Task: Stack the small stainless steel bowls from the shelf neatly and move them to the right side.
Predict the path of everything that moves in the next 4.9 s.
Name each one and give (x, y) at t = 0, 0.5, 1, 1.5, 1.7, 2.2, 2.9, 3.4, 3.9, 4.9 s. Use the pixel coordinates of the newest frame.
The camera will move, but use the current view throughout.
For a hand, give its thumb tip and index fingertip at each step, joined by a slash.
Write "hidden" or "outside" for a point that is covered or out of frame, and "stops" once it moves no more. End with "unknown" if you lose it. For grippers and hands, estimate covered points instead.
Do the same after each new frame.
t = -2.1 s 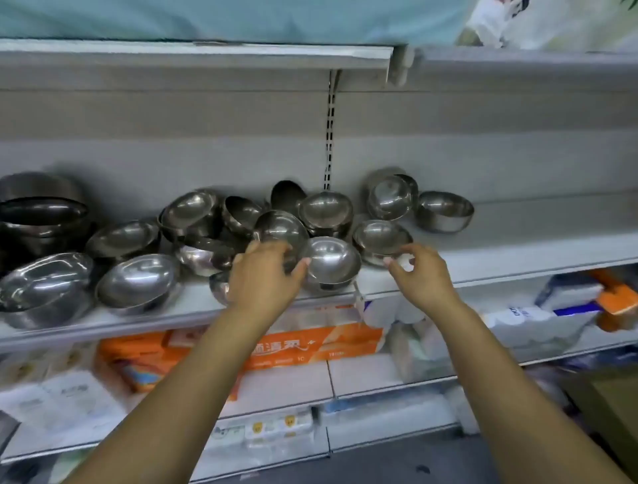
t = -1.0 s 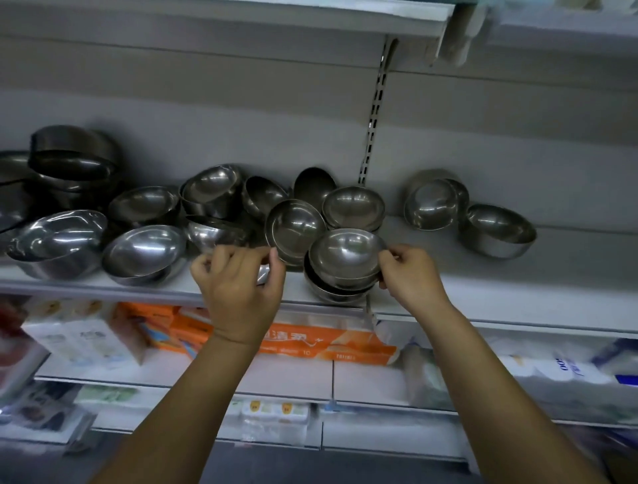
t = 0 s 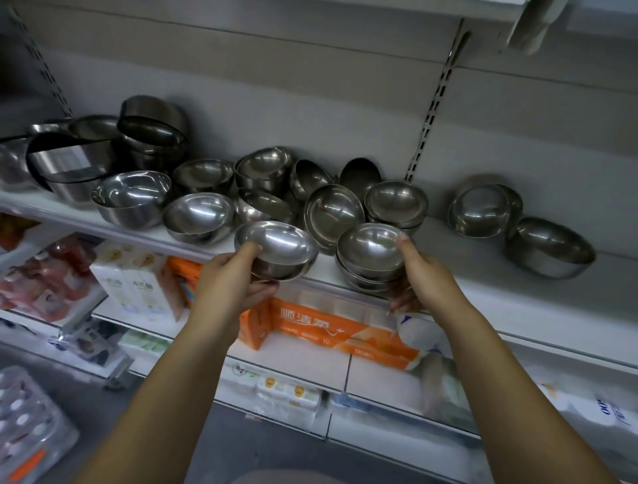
small steel bowl: (372, 250) (373, 267) (372, 267) (367, 268) (366, 268) (366, 271) (369, 272) (367, 273) (428, 285) outside
small steel bowl: (367, 282) (367, 282) (367, 282) (367, 282) (367, 282) (367, 282) (367, 282) (367, 270) (431, 275) outside
small steel bowl: (276, 250) (374, 232) (373, 238) (370, 240) (370, 240) (371, 241) (371, 263) (369, 264) (433, 278) outside
small steel bowl: (333, 215) (333, 215) (333, 215) (332, 212) (332, 213) (335, 160) (379, 225) (376, 222) (456, 231) outside
left hand: (258, 245)/(260, 252) (342, 216)/(349, 230) (341, 219)/(337, 231) (317, 204)/(307, 227) (311, 205)/(308, 221) (298, 158)/(302, 179) (352, 205)/(349, 210) (342, 205)/(354, 214) (426, 204)/(429, 206) outside
right hand: (402, 232)/(391, 266) (432, 214)/(404, 233) (408, 231)/(396, 238) (407, 230)/(397, 236) (405, 229)/(397, 234) (413, 222)/(396, 232) (417, 214)/(401, 219) (408, 219)/(398, 220) (503, 230)/(478, 231) outside

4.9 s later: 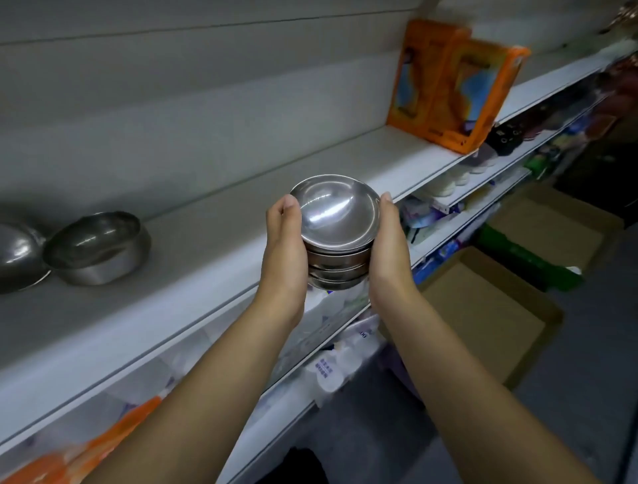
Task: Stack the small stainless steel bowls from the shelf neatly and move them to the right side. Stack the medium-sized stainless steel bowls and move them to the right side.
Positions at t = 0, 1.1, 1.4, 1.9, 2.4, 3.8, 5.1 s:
small steel bowl: (336, 274) (394, 162) (401, 144) (396, 130) (392, 127) hidden hidden
small steel bowl: (336, 284) (391, 174) (398, 154) (394, 138) (390, 135) hidden hidden
small steel bowl: (336, 262) (394, 154) (399, 137) (394, 124) (391, 121) hidden hidden
small steel bowl: (335, 214) (391, 128) (394, 115) (389, 104) (388, 100) hidden hidden
medium steel bowl: (15, 255) (15, 255) (15, 255) (15, 255) (15, 255) (15, 255) outside
left hand: (294, 194)/(304, 190) (380, 123)/(368, 127) (391, 110)/(370, 116) (389, 99)/(368, 105) (383, 97)/(360, 103) (7, 369)/outside outside
right hand: (379, 195)/(355, 204) (417, 117)/(405, 122) (415, 109)/(410, 109) (416, 86)/(411, 93) (417, 93)/(410, 96) (106, 297)/(108, 273) outside

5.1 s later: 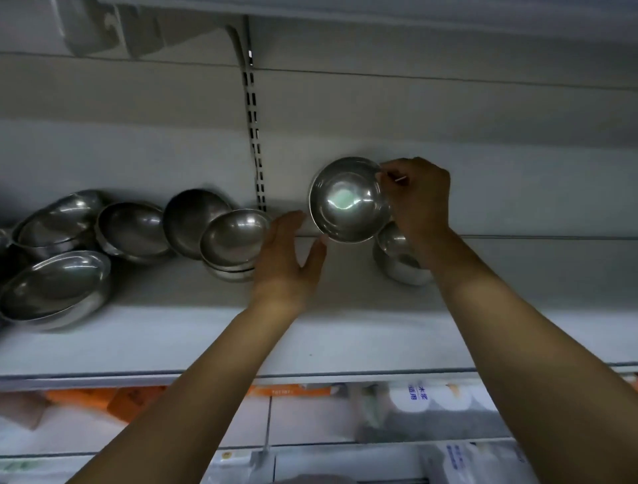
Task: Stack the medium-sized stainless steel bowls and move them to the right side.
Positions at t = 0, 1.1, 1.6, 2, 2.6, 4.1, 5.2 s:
medium steel bowl: (350, 200) (419, 231) (287, 259) (20, 357) (128, 292) (151, 294) (151, 294)
medium steel bowl: (403, 255) (410, 275) (298, 314) (90, 412) (158, 346) (161, 326) (161, 326)
left hand: (320, 237)/(306, 217) (393, 231)/(393, 236) (259, 274)/(250, 253) outside (65, 283)/(90, 324) outside outside
right hand: (383, 176)/(378, 173) (452, 219)/(433, 248) (328, 231)/(313, 256) (86, 304)/(56, 339) (178, 255)/(165, 281) outside outside

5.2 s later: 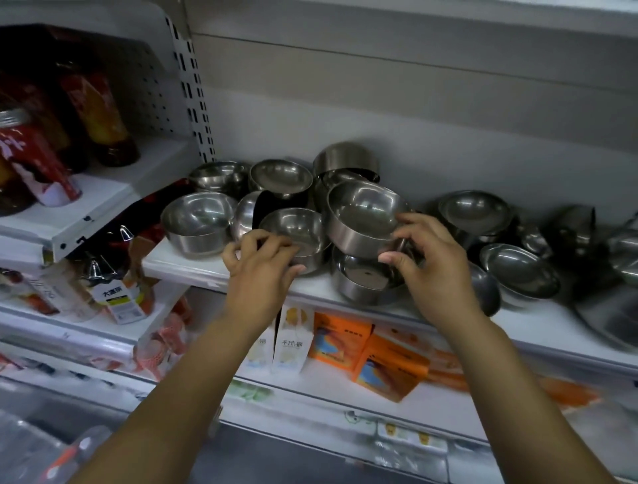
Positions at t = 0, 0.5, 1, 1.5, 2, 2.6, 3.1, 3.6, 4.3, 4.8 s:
medium steel bowl: (620, 289) (620, 289) (620, 289) (620, 289) (620, 289) (620, 289) (620, 289) (620, 289) (637, 318) outside
medium steel bowl: (610, 321) (610, 321) (610, 321) (610, 321) (610, 321) (610, 321) (610, 321) (610, 321) (620, 339) outside
medium steel bowl: (367, 218) (376, 229) (390, 229) (513, 213) outside outside outside outside outside outside
medium steel bowl: (293, 237) (284, 234) (281, 227) (393, 206) (592, 209) (630, 206) outside outside outside outside
left hand: (302, 268)/(296, 256) (293, 264)/(288, 267) (286, 266)/(285, 266) (389, 254)/(387, 250) (584, 253)/(584, 252) (625, 244)/(616, 238) outside outside outside/(628, 243) outside
right hand: (382, 256)/(387, 241) (388, 268)/(393, 254) (399, 270)/(405, 256) (516, 264)/(533, 251) outside outside outside outside outside outside

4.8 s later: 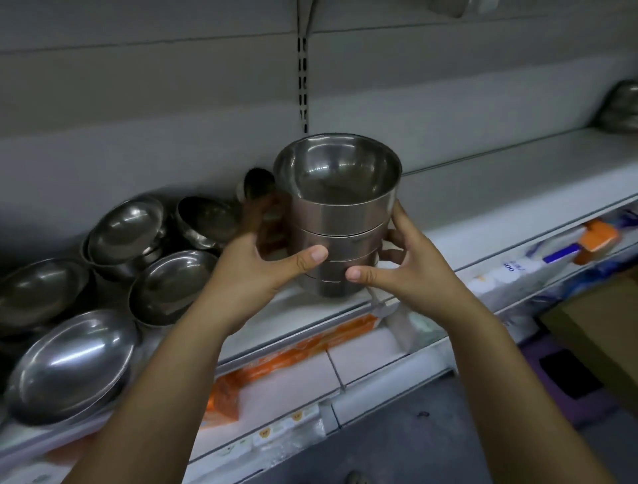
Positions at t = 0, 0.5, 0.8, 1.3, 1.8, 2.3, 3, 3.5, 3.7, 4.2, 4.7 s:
medium steel bowl: (335, 269) (515, 263) (630, 243) (633, 188) (632, 161) outside (609, 129) (575, 134) (572, 134) (576, 128) (576, 128)
medium steel bowl: (333, 287) (497, 283) (601, 263) (611, 208) (615, 179) (629, 151) (597, 144) (564, 148) (561, 149) (567, 144) (567, 144)
medium steel bowl: (337, 245) (530, 238) outside outside outside outside (620, 113) (584, 118) (581, 117) stops
medium steel bowl: (338, 182) (564, 179) outside outside outside outside (635, 80) (596, 84) stops
left hand: (325, 248)/(290, 195) (534, 239)/(484, 182) outside/(597, 170) outside/(625, 126) outside/(611, 115) outside/(622, 100) (633, 116)/(588, 97) (595, 121)/(551, 103) (581, 126)/(547, 104) (570, 146)/(539, 128) (538, 217)/(503, 195)
right hand: (347, 274)/(376, 188) (530, 266)/(572, 195) outside outside outside outside (613, 133)/(608, 114) (577, 139)/(570, 116) (578, 136)/(570, 115) (591, 142)/(583, 133) (549, 189)/(540, 173)

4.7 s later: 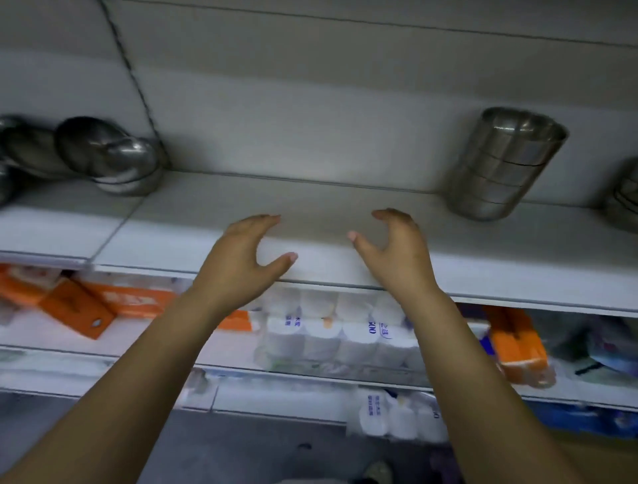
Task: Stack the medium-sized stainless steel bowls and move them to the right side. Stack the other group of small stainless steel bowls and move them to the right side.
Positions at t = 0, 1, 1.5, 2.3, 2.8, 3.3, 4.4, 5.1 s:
nested small steel bowls: (127, 166) (100, 162) (88, 159) outside outside outside stops
small steel bowl: (85, 143) (85, 143) (85, 143) (85, 143) (93, 150) (29, 172) (4, 189) outside
small steel bowl: (35, 152) (35, 152) (35, 152) (35, 152) (35, 152) (35, 152) (36, 148) outside
left hand: (292, 254)/(277, 217) (37, 199)/(27, 191) (78, 162)/(83, 170) (6, 194)/(24, 188) (1, 186)/(23, 187) outside/(18, 186) outside outside
right hand: (351, 235)/(372, 217) (116, 152)/(141, 156) (121, 153)/(140, 147) (94, 144)/(108, 165) (124, 156)/(124, 169) (64, 154)/(72, 172) (65, 149)/(86, 164) (41, 118)/(48, 130)

